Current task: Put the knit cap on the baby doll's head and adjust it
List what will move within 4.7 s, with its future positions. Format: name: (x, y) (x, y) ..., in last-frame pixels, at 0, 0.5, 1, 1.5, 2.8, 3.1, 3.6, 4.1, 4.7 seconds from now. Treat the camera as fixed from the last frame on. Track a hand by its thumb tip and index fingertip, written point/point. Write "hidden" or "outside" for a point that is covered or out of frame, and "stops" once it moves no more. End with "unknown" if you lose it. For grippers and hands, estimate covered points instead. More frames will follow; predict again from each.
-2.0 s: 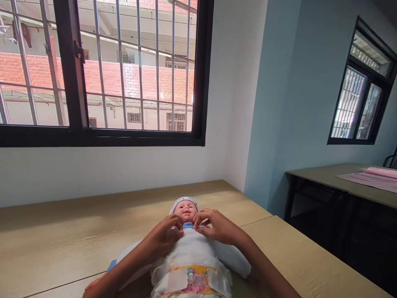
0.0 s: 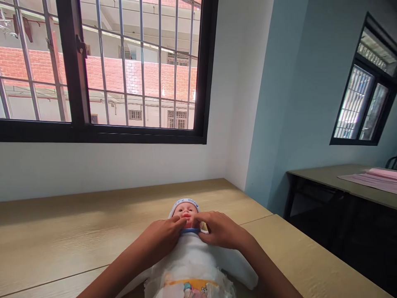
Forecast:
left hand: (174, 233)/(186, 232) (171, 231)/(185, 225) (174, 227)/(176, 230) (179, 224)/(181, 230) (175, 231)/(179, 235) (176, 230)/(178, 233) (174, 223)/(174, 224) (177, 226)/(183, 218) (176, 229)/(184, 219)
right hand: (203, 236)/(195, 234) (204, 225)/(196, 218) (200, 227)/(203, 227) (196, 229)/(196, 229) (201, 229)/(200, 233) (201, 231)/(203, 232) (202, 217)/(203, 221) unknown

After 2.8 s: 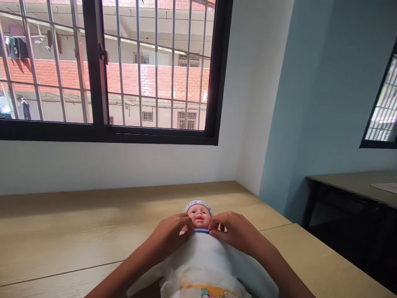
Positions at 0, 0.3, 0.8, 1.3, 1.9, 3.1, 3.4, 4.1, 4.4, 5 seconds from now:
left hand: (188, 233)/(192, 237) (189, 232)/(191, 235) (187, 225)/(186, 226) (190, 228)/(196, 221) (189, 231)/(196, 221) (190, 233)/(197, 221) (189, 233)/(196, 222) (189, 232)/(198, 221) (193, 230)/(201, 222) (196, 231)/(205, 231)
right hand: (215, 233)/(214, 237) (215, 235)/(217, 237) (216, 221)/(216, 225) unknown

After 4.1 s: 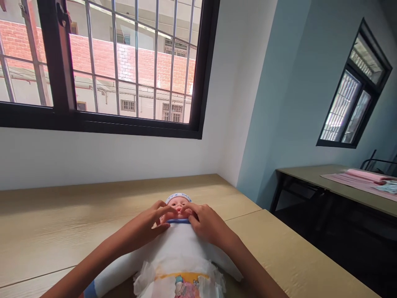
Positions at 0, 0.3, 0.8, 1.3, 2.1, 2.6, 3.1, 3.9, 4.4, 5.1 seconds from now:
blue and white knit cap: (179, 195) (179, 195) (179, 195) (179, 195) (182, 200) (178, 198) (177, 197) (176, 201) (177, 205) (179, 205)
left hand: (168, 224)/(178, 212) (172, 221)/(181, 212) (175, 222)/(184, 221) (176, 225)/(187, 223) (179, 188)/(184, 202) (172, 190)/(181, 194) (170, 201)/(171, 201) (168, 204)/(169, 209) (168, 211)/(167, 221) (174, 214)/(178, 210)
right hand: (191, 215)/(182, 216) (191, 215)/(181, 214) (192, 219)/(183, 220) (192, 231)/(184, 228) (188, 219)/(183, 222) (194, 197)/(188, 195) (189, 201)/(187, 197) (192, 203)/(196, 208) (195, 215)/(201, 219) (194, 217)/(190, 209)

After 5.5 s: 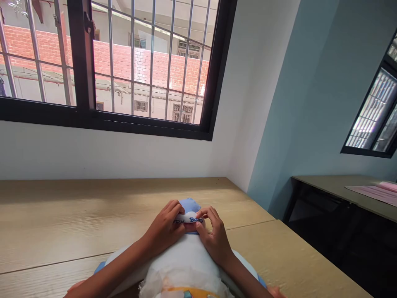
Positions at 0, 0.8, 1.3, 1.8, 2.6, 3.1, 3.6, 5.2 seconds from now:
left hand: (177, 225)/(183, 221) (179, 229)/(181, 237) (179, 228)/(173, 227) (174, 228)/(164, 239) (181, 223)/(178, 209) (181, 215)/(182, 214) (183, 189)/(188, 200) (184, 192)/(190, 203)
right hand: (201, 224)/(197, 220) (204, 235)/(201, 233) (204, 231)/(203, 227) (201, 230)/(209, 234) (196, 215)/(195, 205) (199, 207)/(190, 211) (199, 195)/(188, 198) (194, 207)/(189, 199)

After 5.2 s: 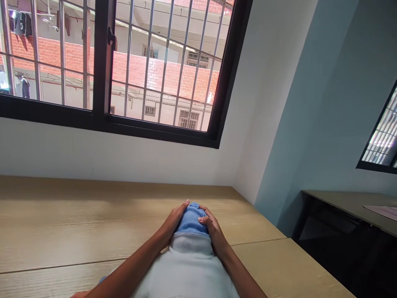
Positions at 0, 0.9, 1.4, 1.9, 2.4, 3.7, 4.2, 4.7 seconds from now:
blue and white knit cap: (193, 226) (192, 224) (192, 224) (191, 222) (193, 219) (195, 213) stops
baby doll in diaper: (187, 282) (187, 283) (188, 289) (191, 293) stops
left hand: (190, 201)/(196, 214) (194, 207)/(196, 215) (192, 208)/(189, 213) (177, 222)/(175, 227) (181, 228)/(180, 231) (183, 210)/(179, 214) (179, 221)/(174, 223) (178, 224)/(174, 225)
right hand: (200, 219)/(195, 210) (197, 210)/(195, 210) (209, 208)/(200, 209) (208, 235)/(204, 228) (209, 228)/(207, 234) (208, 212)/(208, 215) (209, 220)/(207, 217) (209, 223)/(205, 225)

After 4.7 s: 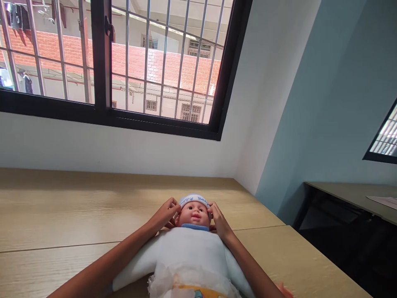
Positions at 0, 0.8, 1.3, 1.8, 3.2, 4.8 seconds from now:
left hand: (181, 209)/(177, 211) (181, 209)/(177, 212) (184, 206)/(177, 208) (182, 209)/(177, 212) (184, 209)/(182, 208) (186, 200)/(183, 203)

